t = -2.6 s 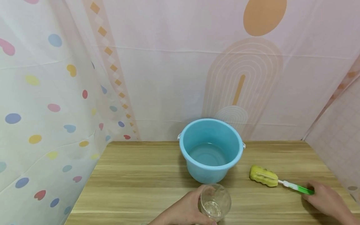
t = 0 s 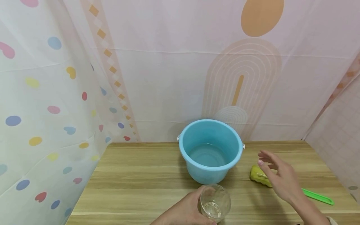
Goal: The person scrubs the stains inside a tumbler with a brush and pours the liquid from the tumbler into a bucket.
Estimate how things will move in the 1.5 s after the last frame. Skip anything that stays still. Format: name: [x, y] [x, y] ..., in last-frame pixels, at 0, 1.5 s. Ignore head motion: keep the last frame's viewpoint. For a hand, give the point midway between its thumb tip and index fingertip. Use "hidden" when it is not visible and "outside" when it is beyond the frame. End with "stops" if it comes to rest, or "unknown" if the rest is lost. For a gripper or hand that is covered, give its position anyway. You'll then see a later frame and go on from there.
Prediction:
right hand: [249, 154] [228, 153]

